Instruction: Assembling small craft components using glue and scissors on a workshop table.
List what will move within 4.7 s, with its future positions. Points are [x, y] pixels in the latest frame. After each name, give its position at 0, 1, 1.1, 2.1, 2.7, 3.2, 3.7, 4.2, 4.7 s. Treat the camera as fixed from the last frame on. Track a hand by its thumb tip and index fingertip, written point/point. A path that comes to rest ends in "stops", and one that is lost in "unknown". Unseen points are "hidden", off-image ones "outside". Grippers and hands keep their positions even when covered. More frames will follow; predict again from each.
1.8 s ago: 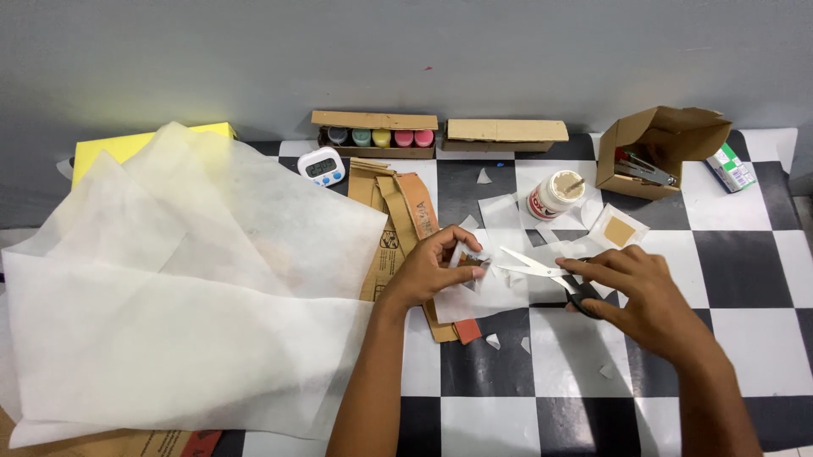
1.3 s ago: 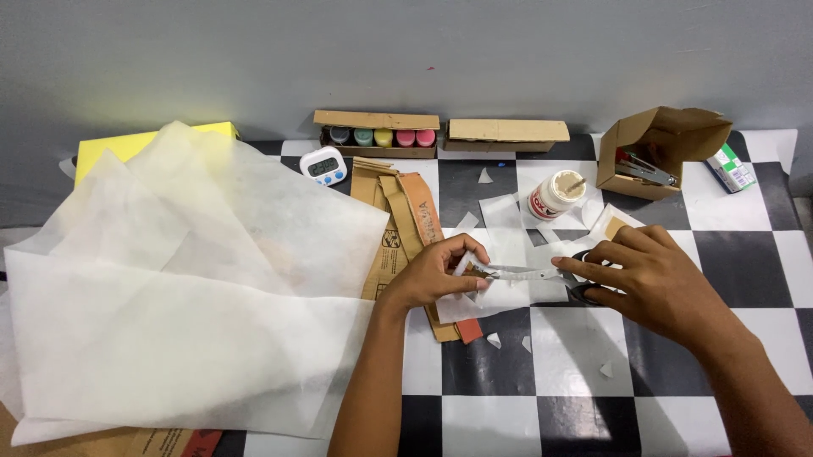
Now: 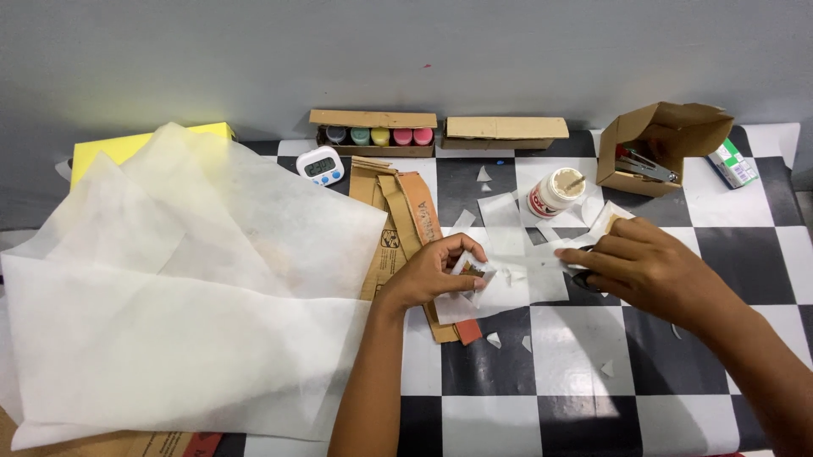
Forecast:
black-handled scissors: [547, 264] [541, 275] [541, 276] [577, 286] stops
cardboard square wrapped in white paper: [473, 272] [462, 253] [461, 251] [461, 235] [474, 235] [471, 239] [473, 245] stops
left hand: [485, 284]/[482, 264] [473, 254]/[476, 238] [472, 251]/[475, 235] [460, 230]/[453, 215] [474, 237]/[469, 227] [472, 237]/[464, 221] [467, 229]/[472, 229] [472, 237]/[470, 229] [478, 240]/[475, 236]
right hand: [588, 270]/[561, 252] [556, 300]/[549, 281] [559, 296]/[546, 277] [467, 246]/[469, 226] [488, 236]/[496, 211] [486, 236]/[486, 238] [483, 238]/[485, 241] [484, 239]/[484, 241] [485, 245]/[482, 231]

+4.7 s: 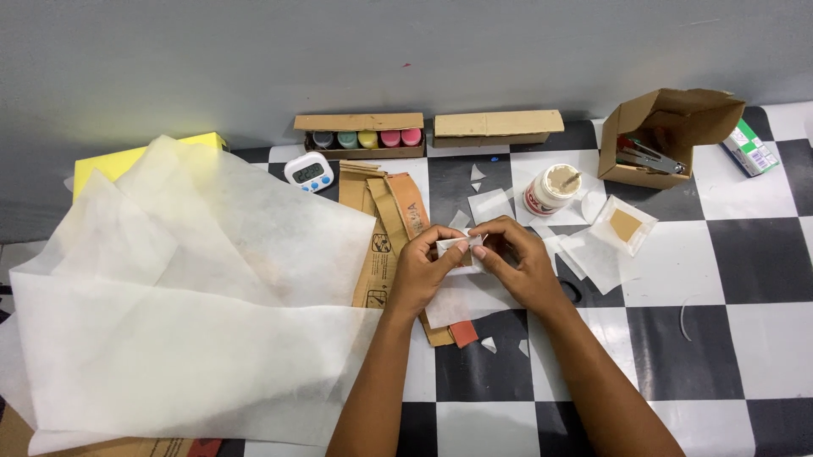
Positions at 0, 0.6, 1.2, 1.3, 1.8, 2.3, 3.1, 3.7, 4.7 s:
black-handled scissors: [569, 291] [569, 291] [569, 291] [569, 291] [569, 291] [569, 291] [569, 291] [542, 283] [548, 297]
cardboard square wrapped in white paper: [459, 250] [457, 253] [453, 257] [452, 257] [452, 258] [452, 257] [448, 252] [434, 249] [456, 280]
left hand: [467, 244]/[465, 239] [463, 244]/[464, 239] [464, 246]/[463, 240] [463, 246]/[464, 240] [459, 246]/[465, 240] [465, 256]/[467, 243] [459, 248]/[459, 240] [443, 240]/[440, 235] [471, 282]/[470, 274]
right hand: [474, 248]/[471, 234] [476, 246]/[472, 237] [473, 254]/[472, 245] [471, 256]/[471, 247] [473, 256]/[473, 248] [475, 255]/[476, 246] [481, 248]/[482, 231] [560, 312]/[568, 287] [585, 328]/[557, 291]

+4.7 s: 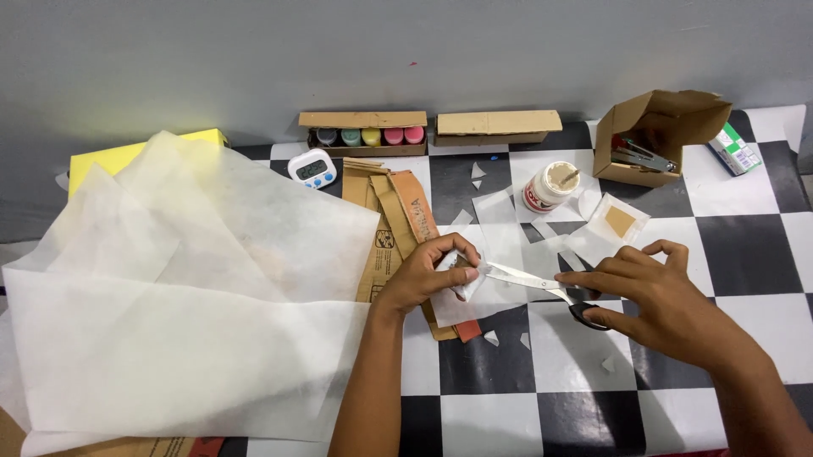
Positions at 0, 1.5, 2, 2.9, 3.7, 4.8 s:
black-handled scissors: [551, 286] [538, 271] [560, 257] [541, 271] [534, 263] [534, 263]
cardboard square wrapped in white paper: [462, 270] [464, 274] [459, 268] [459, 269] [461, 245] [438, 221]
left hand: [477, 272]/[475, 264] [480, 275]/[478, 266] [475, 267]/[471, 258] [475, 269]/[471, 259] [473, 248]/[466, 221] [450, 226]/[447, 208]
right hand: [586, 317]/[559, 281] [581, 283]/[550, 262] [589, 275]/[571, 250] [557, 297]/[554, 266] [481, 253]/[478, 250] [564, 173]/[567, 172]

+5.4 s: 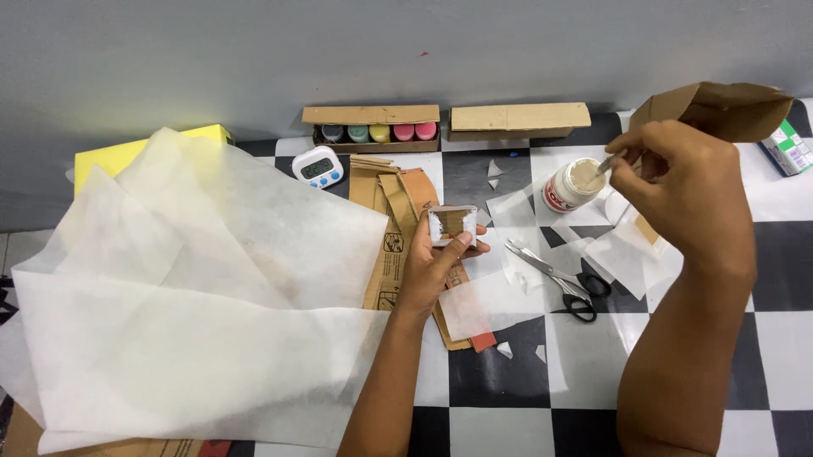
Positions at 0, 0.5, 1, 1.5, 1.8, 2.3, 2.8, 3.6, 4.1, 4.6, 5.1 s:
flat glue applicator stick: [608, 163] [630, 158] [580, 185] [474, 206] [463, 203] [473, 199] [475, 195] [474, 195] [467, 197] [468, 197] [460, 197]
right hand: [623, 166]/[611, 154] [671, 141]/[659, 142] [632, 175]/[645, 162] [505, 196]/[512, 199] [495, 195]/[501, 194] [508, 186]/[511, 185] [509, 182]/[508, 175] [511, 188]/[505, 178] [506, 189]/[500, 177] [508, 189]/[502, 180] [496, 192]/[492, 180]

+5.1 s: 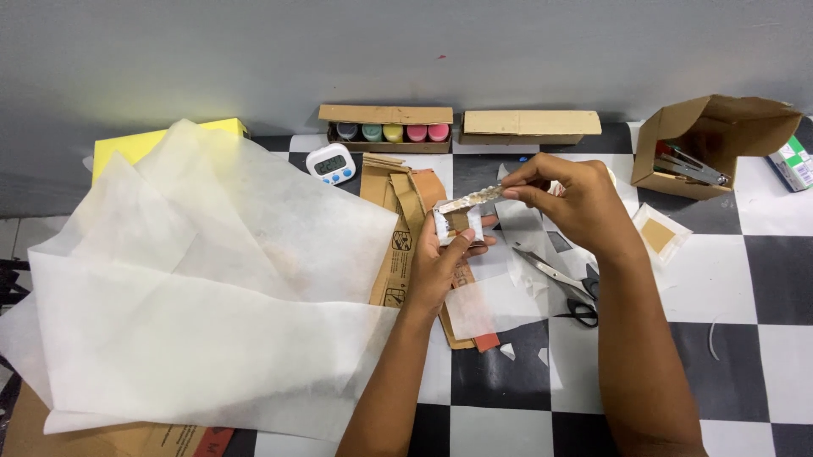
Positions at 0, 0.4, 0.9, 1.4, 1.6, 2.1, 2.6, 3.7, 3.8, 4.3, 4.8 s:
flat glue applicator stick: [473, 198] [474, 198] [476, 199] [479, 198] [480, 197] [473, 199] [482, 198] [500, 199] stops
right hand: [508, 194]/[505, 183] [508, 196]/[506, 181] [511, 191]/[509, 180] [513, 189]/[511, 179] [516, 190]/[516, 177] [509, 196]/[505, 184] [516, 192]/[513, 182] [537, 185]/[541, 194] [532, 186]/[538, 196] [535, 188]/[534, 189] [538, 187]/[535, 189]

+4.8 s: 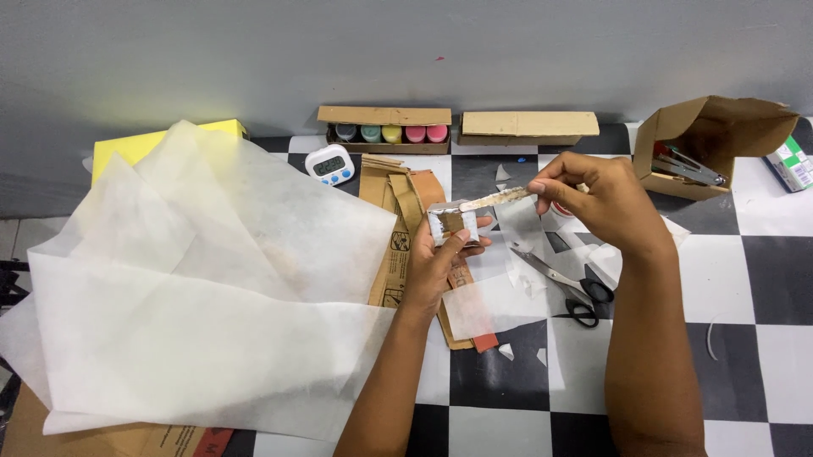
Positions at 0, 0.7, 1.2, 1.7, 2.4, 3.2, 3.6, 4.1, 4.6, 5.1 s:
flat glue applicator stick: [497, 198] [608, 171] [633, 164] [562, 183] [499, 198] [492, 200] [491, 199] [484, 200] [488, 198] [478, 201]
right hand: [535, 187]/[532, 189] [616, 168]/[615, 166] [657, 159]/[657, 151] [599, 188]/[605, 172] [533, 197]/[532, 193] [524, 199]/[522, 196] [526, 197]/[526, 194] [524, 194]/[521, 194] [525, 194]/[523, 190] [508, 203]/[505, 191]

